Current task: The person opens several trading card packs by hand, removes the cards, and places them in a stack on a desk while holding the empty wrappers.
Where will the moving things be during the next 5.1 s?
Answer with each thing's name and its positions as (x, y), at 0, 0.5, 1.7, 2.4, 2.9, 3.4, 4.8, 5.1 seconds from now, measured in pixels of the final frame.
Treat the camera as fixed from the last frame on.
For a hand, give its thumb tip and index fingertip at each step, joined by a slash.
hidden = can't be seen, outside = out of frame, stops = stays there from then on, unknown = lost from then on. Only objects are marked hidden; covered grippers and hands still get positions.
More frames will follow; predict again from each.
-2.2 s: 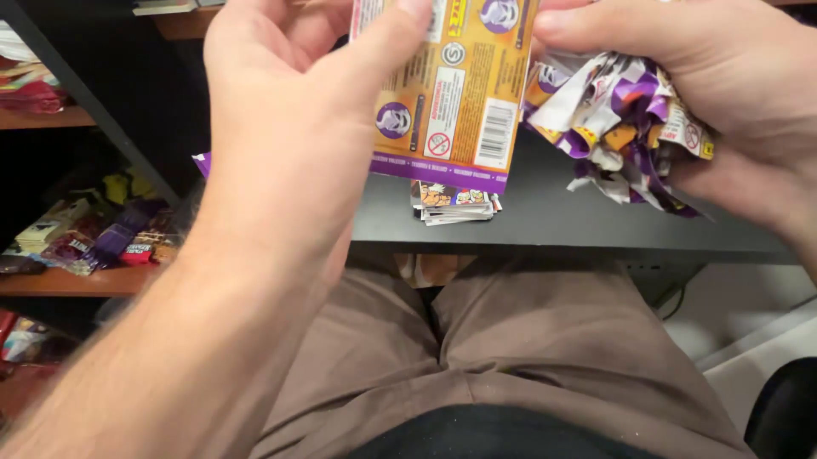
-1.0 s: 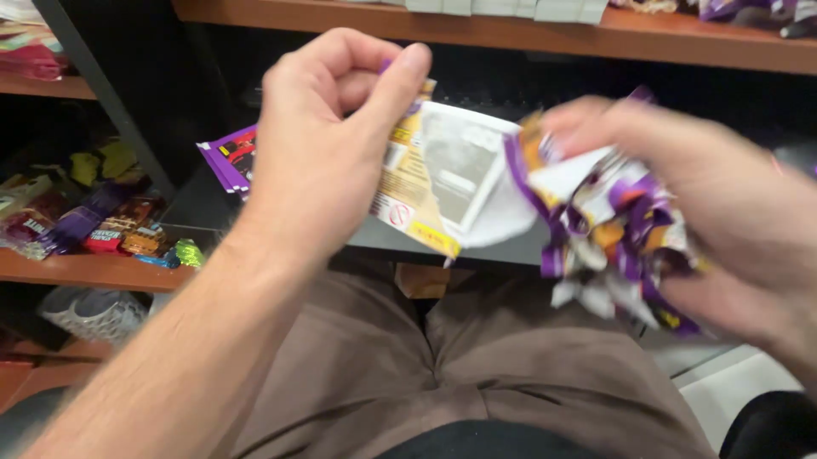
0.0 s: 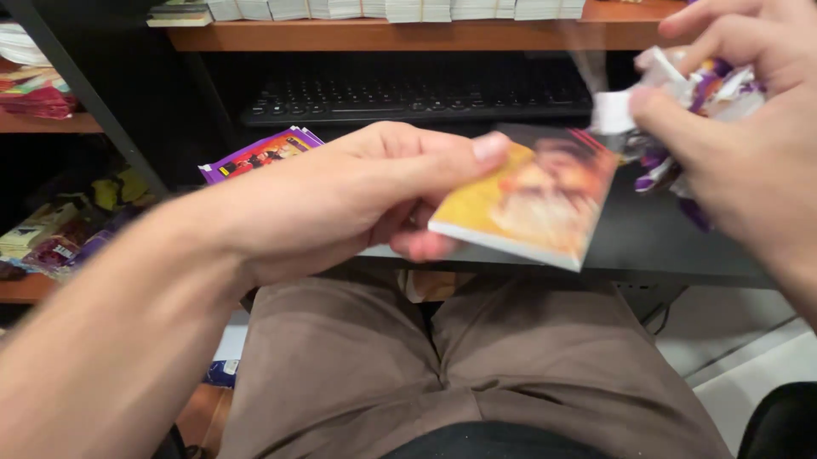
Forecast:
bunch of crumpled wrappers: (689, 128) (644, 174) (575, 185) (570, 177) (572, 177) (614, 164) (574, 168) (556, 167)
purple card pack: (606, 102) (597, 135) hidden hidden hidden hidden hidden hidden
purple card pack: (262, 156) (262, 156) (456, 152) (438, 148) (506, 149) (585, 137) hidden hidden
purple card pack: hidden hidden (262, 166) (262, 166) (262, 166) (262, 166) (459, 147) (462, 193)
cards with yellow portrait on top: (530, 198) (455, 194) hidden (462, 193) hidden hidden hidden hidden
cards with clown face on top: hidden hidden hidden (439, 142) (459, 180) (460, 187) hidden hidden
left hand: (496, 144)/(468, 223) (439, 179)/(403, 198) (465, 53)/(414, 85) (416, 66)/(412, 93) (502, 93)/(503, 172) (441, 165)/(404, 197) (437, 145)/(469, 119) (471, 123)/(459, 165)
right hand: (644, 97)/(675, 95) (624, 150)/(639, 129) (509, 137)/(512, 129) (509, 131)/(506, 130) (476, 151)/(528, 159) (580, 147)/(597, 152) (499, 140)/(499, 118) (484, 139)/(484, 145)

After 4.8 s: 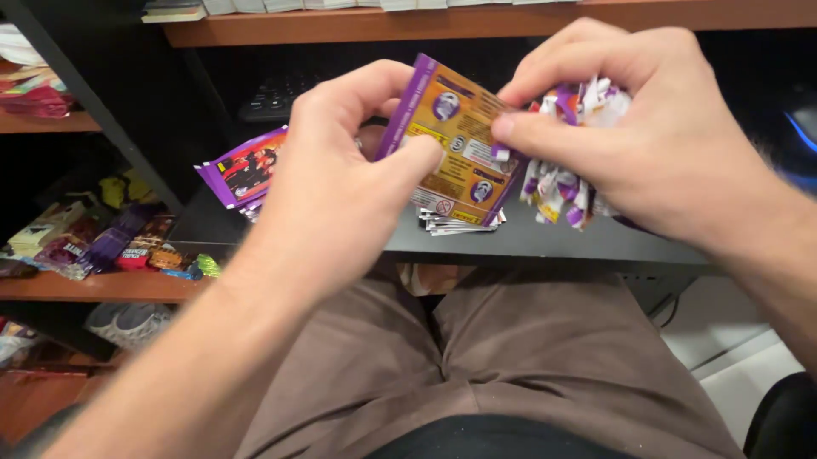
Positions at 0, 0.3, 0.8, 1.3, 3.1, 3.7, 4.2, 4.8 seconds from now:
bunch of crumpled wrappers: (574, 159) (555, 159) (587, 222) (603, 139) (592, 126) (612, 189) (605, 151) (628, 152)
purple card pack: (457, 140) (460, 187) (407, 135) (494, 113) hidden hidden hidden hidden
purple card pack: (249, 166) (249, 166) (249, 166) hidden (493, 63) (475, 101) (514, 129) (606, 126)
cards with orange figure on top: hidden hidden (461, 107) (462, 165) (467, 176) (467, 176) hidden hidden
cards with purple and green picture on top: hidden hidden hidden hidden hidden (467, 43) (469, 176) (469, 181)
left hand: (432, 139)/(464, 111) (466, 115)/(454, 158) (405, 11)/(418, 61) (472, 120)/(478, 177) (522, 38)/(506, 78) outside/(454, 14) (497, 100)/(442, 174) (425, 156)/(398, 157)
right hand: (497, 132)/(497, 110) (480, 131)/(481, 138) (492, 131)/(447, 152) (503, 139)/(543, 127) (527, 82)/(539, 67) (559, 51)/(499, 85) (509, 132)/(551, 120) (618, 135)/(627, 108)

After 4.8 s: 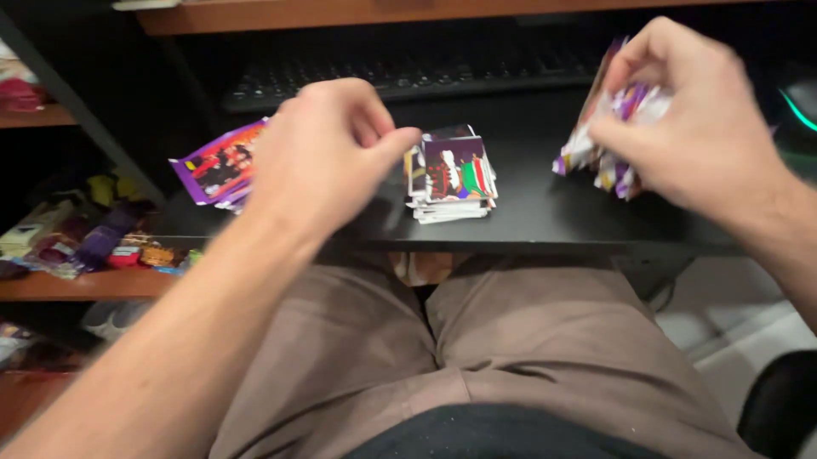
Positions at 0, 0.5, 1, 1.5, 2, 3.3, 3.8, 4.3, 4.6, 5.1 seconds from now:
bunch of crumpled wrappers: (619, 140) (597, 151) (591, 168) (593, 137) (561, 123) (636, 140) (643, 130) (697, 119) (679, 108) (670, 103)
purple card pack: (227, 162) (227, 162) (267, 162) (395, 67) (446, 126) (624, 46) (685, 37) (633, 34) (621, 68) (554, 103)
left hand: (413, 150)/(386, 151) (301, 161)/(304, 158) (295, 174)/(285, 171) outside (493, 49)/(448, 92) (452, 156)/(388, 188) (606, 205)/(574, 130) (306, 177)/(283, 142) (296, 192)/(283, 156) (294, 188)/(292, 166)
right hand: (609, 123)/(617, 96) (565, 142)/(579, 143) (531, 123)/(557, 147) (534, 80)/(496, 44) (479, 87)/(490, 83) (607, 86)/(644, 101) (647, 63)/(642, 53) (654, 15)/(684, 63) (677, 15)/(722, 41) (731, 42)/(722, 22)

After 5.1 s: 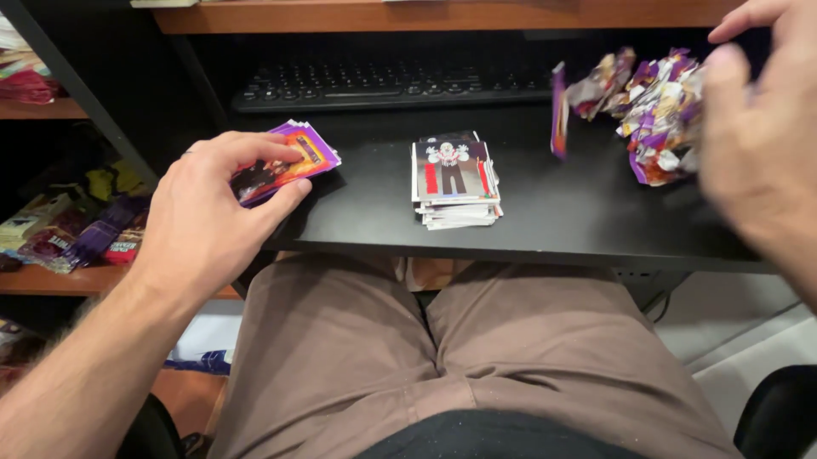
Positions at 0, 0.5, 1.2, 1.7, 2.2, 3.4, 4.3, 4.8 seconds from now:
purple card pack: (281, 163) (281, 163) (281, 163) (281, 163) (284, 154) (454, 220) (493, 197) (516, 102)
cards with green-shirted figure on top: hidden hidden hidden hidden hidden hidden (470, 192) (482, 124)
left hand: (301, 184)/(299, 161) (302, 190)/(295, 162) (301, 189)/(294, 162) (301, 191)/(294, 162) (294, 174)/(291, 176) (468, 162)/(452, 197) (494, 101)/(434, 202) (465, 83)/(429, 165)
right hand: (732, 57)/(723, 37) (715, 41)/(728, 88) (787, 17)/(780, 88) (793, 22)/(729, 85) (770, 60)/(714, 56) (468, 194)/(457, 187) (480, 152)/(467, 193) (545, 88)/(555, 142)

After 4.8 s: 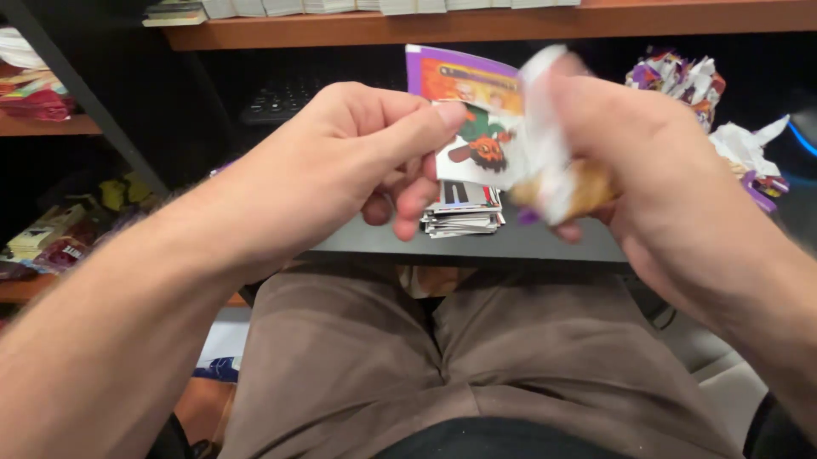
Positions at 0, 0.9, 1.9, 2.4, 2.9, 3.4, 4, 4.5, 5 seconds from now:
purple card pack: (511, 121) (688, 182) (581, 260) (551, 275) (553, 273) (612, 362) (579, 252) (648, 189) (649, 203)
purple card pack: (269, 167) (269, 167) (440, 151) (452, 247) (424, 207) (443, 213) (496, 119) (560, 102) (642, 153)
cards with green-shirted figure on top: (479, 143) (456, 171) (457, 161) (459, 153) stops
cards with blue-shirted figure on top: hidden hidden hidden hidden (459, 209) (495, 229) (499, 167) (523, 127) (466, 142)
left hand: (461, 105)/(427, 183) (446, 159)/(405, 190) (439, 93)/(396, 93) (483, 172)/(448, 222) (432, 109)/(415, 157) (491, 87)/(453, 141) (474, 122)/(454, 193) (472, 99)/(453, 167) (447, 120)/(424, 177)
right hand: (540, 106)/(551, 158) (695, 83)/(640, 124) (505, 176)/(494, 162) (475, 211)/(463, 213) (512, 173)/(483, 159) (475, 280)/(492, 271) (566, 137)/(547, 157) (568, 110)/(628, 159) (653, 127)/(688, 144)

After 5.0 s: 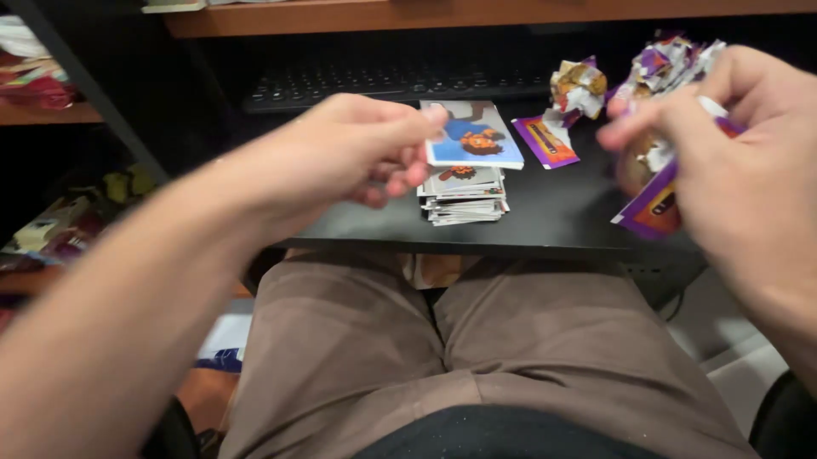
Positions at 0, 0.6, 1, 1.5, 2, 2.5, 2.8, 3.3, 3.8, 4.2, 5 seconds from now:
purple card pack: (657, 198) (650, 232) (645, 232) (605, 249) (600, 286) (600, 247) (651, 188) (665, 200) (654, 226) (649, 242) (601, 261)
purple card pack: (246, 167) (246, 167) (294, 161) (500, 212) (472, 173) (538, 124) (571, 85) (659, 122) (658, 135) (669, 127) (597, 156)
purple card pack: hidden hidden hidden (287, 156) (287, 156) (287, 156) (287, 156) (287, 156) (287, 156) (305, 159) (492, 205)
cards with blue-shirted figure on top: (470, 135) (470, 168) (470, 168) hidden hidden hidden hidden hidden hidden hidden hidden
cards with dark red picture on top: hidden hidden hidden hidden (512, 167) (488, 176) (560, 136) (467, 160) (467, 151) stops
left hand: (450, 113)/(427, 171) (336, 182)/(308, 128) (301, 165)/(316, 148) (496, 158)/(476, 166) (442, 69)/(448, 105) (489, 125)/(454, 197) (519, 116)/(459, 172) (463, 152)/(420, 190) (309, 168)/(311, 157) (328, 182)/(326, 166) (509, 160)/(490, 145)
right hand: (662, 120)/(698, 137) (591, 124)/(595, 159) (584, 135)/(591, 162) (507, 179)/(501, 177) (510, 192)/(501, 200) (503, 167)/(538, 170) (617, 89)/(661, 147) (688, 113)/(647, 86) (601, 128)/(626, 133) (575, 125)/(621, 162) (501, 185)/(498, 186)

